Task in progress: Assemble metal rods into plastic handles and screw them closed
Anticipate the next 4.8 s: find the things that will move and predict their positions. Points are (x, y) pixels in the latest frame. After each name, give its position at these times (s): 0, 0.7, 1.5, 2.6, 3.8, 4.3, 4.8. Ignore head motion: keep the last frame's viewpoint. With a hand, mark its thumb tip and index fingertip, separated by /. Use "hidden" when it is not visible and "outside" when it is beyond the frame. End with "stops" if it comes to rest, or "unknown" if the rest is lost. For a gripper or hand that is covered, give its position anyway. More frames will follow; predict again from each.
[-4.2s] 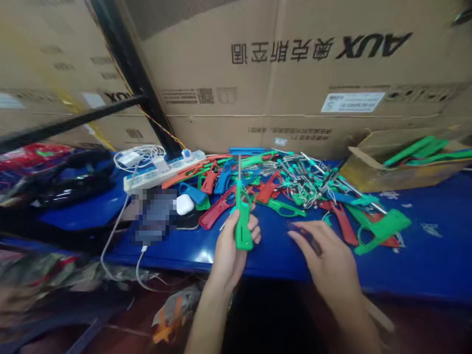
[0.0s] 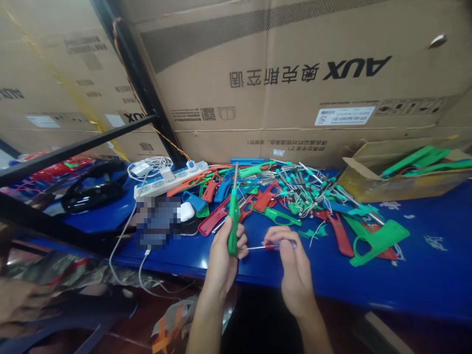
right hand: (284, 240)/(270, 243) (273, 243)/(269, 246) (272, 247)/(263, 250) (287, 253)/(273, 235) (273, 243)/(282, 230) (276, 241)/(273, 242) (274, 239)/(274, 239)

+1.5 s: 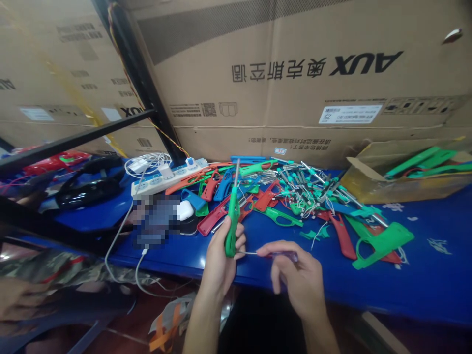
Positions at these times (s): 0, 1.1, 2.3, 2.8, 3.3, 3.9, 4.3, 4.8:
screwdriver with clear purple handle: (276, 255) (272, 256) (277, 248) (271, 249) (272, 248) (268, 244) (269, 245) (270, 248)
right hand: (274, 249)/(265, 252) (290, 256)/(275, 237) (274, 245)/(284, 231) (278, 243)/(274, 244) (276, 241)/(276, 241) (278, 242)/(273, 229) (277, 243)/(272, 230) (268, 244)/(272, 243)

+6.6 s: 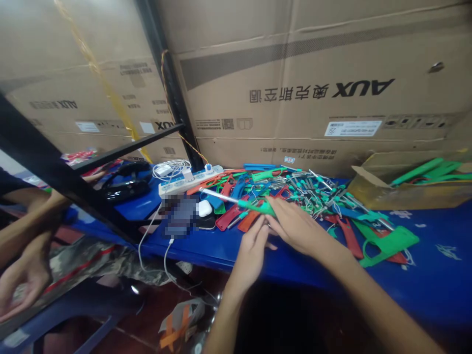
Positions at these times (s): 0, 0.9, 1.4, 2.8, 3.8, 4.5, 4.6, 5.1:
green lighter with metal rod: (264, 207) (280, 193) (280, 192) (293, 183) hidden hidden hidden hidden
left hand: (269, 225)/(272, 216) (276, 230)/(285, 228) (277, 230)/(286, 230) (278, 231)/(287, 231) (280, 233)/(289, 234) (261, 177)/(263, 181) (255, 172)/(257, 174) (235, 177)/(235, 176)
right hand: (271, 216)/(266, 201) (283, 196)/(284, 195) (283, 196)/(284, 193) (293, 187)/(295, 187) unknown

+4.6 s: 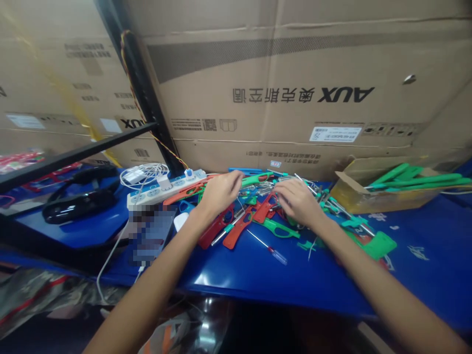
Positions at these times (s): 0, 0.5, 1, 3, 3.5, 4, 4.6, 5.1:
red plastic handle shell: hidden hidden (212, 189) (253, 252) stops
left hand: (240, 179)/(243, 181) (218, 185)/(219, 182) (215, 193)/(213, 187) unknown
right hand: (279, 195)/(272, 193) (271, 220)/(265, 221) (269, 221)/(263, 223) (259, 246)/(258, 247) (257, 244)/(258, 244) unknown

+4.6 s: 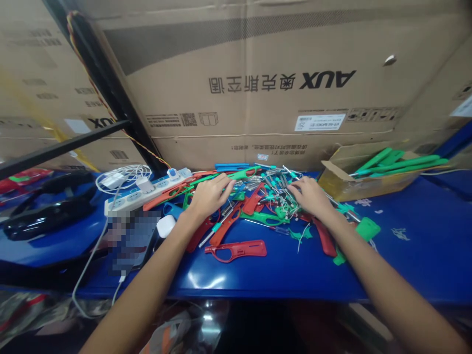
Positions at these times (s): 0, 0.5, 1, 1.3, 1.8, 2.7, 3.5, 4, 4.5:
metal rod with teal collar and wires: hidden hidden (288, 173) (286, 169) (249, 175) (228, 185) (217, 181) (213, 196) (176, 301)
left hand: (233, 184)/(230, 192) (218, 180)/(221, 187) (219, 181)/(221, 190) (223, 184)/(222, 195) (244, 193)/(237, 165) (244, 183)/(247, 192) (231, 178)/(233, 181) (232, 195)/(236, 193) (193, 295)/(219, 296)
right hand: (288, 186)/(289, 189) (272, 185)/(275, 186) (284, 177)/(284, 180) (297, 167)/(298, 172) (276, 178)/(275, 181) (276, 197)/(272, 199) (287, 189)/(278, 190) (251, 218)/(246, 216) (219, 293)/(210, 293)

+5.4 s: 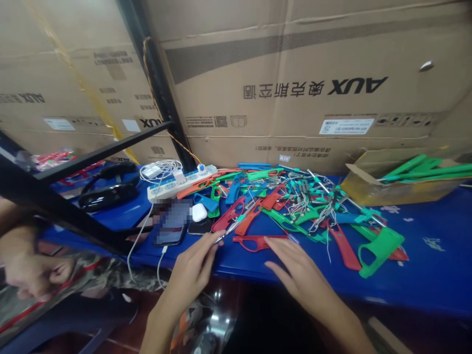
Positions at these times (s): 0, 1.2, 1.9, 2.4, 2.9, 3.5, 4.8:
red plastic handle shell: (260, 242) (260, 242) (270, 250) (267, 250) (265, 249) (265, 249) (269, 253)
metal rod with teal collar and wires: (218, 239) (246, 237) (246, 238) (242, 239) (240, 240) (240, 240) (246, 246)
left hand: (217, 250)/(227, 232) (246, 242)/(256, 228) (244, 246)/(255, 232) (242, 244)/(252, 235) (241, 245)/(249, 236) (245, 243)/(250, 237) (246, 249)/(252, 247)
right hand: (270, 263)/(261, 240) (282, 251)/(285, 223) (285, 249)/(278, 244) (281, 253)/(280, 250) (280, 253)/(279, 252) (279, 252)/(279, 253) (286, 256)/(283, 256)

